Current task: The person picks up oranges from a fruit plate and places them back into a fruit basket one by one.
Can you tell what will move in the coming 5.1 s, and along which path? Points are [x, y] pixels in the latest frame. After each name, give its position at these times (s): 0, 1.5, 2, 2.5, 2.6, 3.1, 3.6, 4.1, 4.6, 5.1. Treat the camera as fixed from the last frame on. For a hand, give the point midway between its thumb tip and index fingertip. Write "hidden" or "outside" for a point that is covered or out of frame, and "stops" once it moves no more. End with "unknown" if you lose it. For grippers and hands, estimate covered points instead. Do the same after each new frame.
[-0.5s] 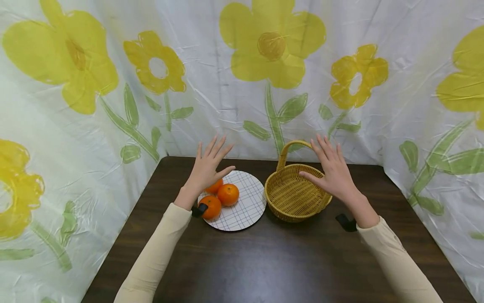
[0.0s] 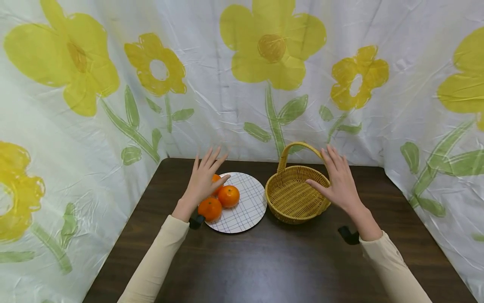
orange: [210, 210] [210, 210] [210, 210] [210, 210] [210, 210] [210, 210] [212, 209] [213, 210] [213, 208] [219, 200]
left hand: [226, 165] [215, 188] [214, 196] [213, 200] [213, 202] [213, 205] [213, 206] [214, 207] [215, 205] [220, 197]
right hand: [312, 166] [326, 188] [322, 198] [319, 202] [319, 203] stops

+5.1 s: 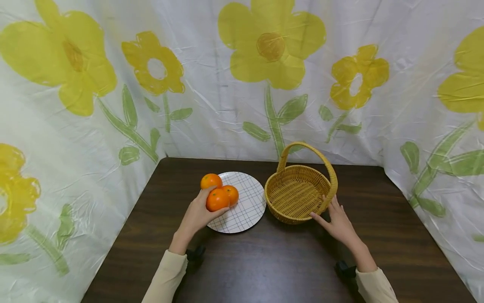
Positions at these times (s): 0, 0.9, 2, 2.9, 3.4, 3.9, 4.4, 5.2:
orange: [218, 200] [231, 197] [247, 195] [257, 191] [261, 189] [266, 188] [272, 187] [275, 185]
left hand: [219, 198] [233, 194] [249, 193] [260, 190] [264, 188] [270, 186] [275, 186] [277, 183]

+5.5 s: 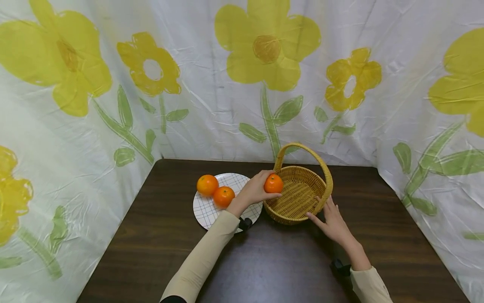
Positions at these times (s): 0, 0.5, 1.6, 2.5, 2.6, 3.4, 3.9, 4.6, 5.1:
left hand: [275, 183] [278, 184] [283, 187] [283, 187] [283, 188] [284, 186] [277, 185] [271, 185] [264, 187]

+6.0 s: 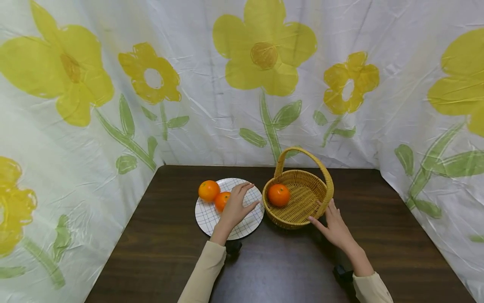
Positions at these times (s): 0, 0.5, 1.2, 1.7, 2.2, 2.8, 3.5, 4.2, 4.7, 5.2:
orange: [224, 202] [224, 202] [224, 202] [224, 202] [227, 202] [229, 203] [233, 202] [242, 200] [247, 198] [252, 195]
left hand: [253, 194] [244, 195] [235, 199] [229, 202] [228, 202] [229, 203] [234, 201] [242, 200] [247, 198] [253, 195]

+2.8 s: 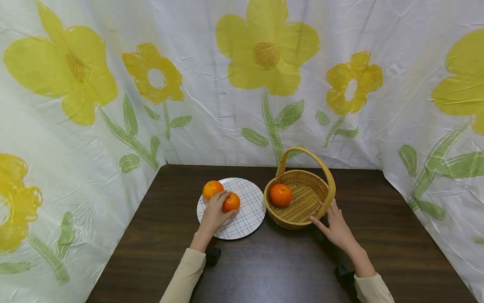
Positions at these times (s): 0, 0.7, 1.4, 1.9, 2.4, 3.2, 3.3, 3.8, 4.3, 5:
orange: [231, 203] [235, 201] [243, 200] [249, 198] [254, 195] [268, 197] [269, 198] [276, 200] [283, 203] [287, 205]
left hand: [231, 202] [235, 201] [244, 199] [249, 198] [254, 195] [268, 197] [270, 198] [277, 199] [283, 203] [289, 204]

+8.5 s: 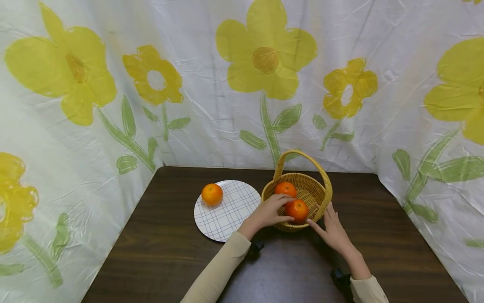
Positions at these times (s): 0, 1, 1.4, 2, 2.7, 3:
left hand: [292, 210] [277, 208] [273, 208] [264, 206] [251, 203] [245, 202]

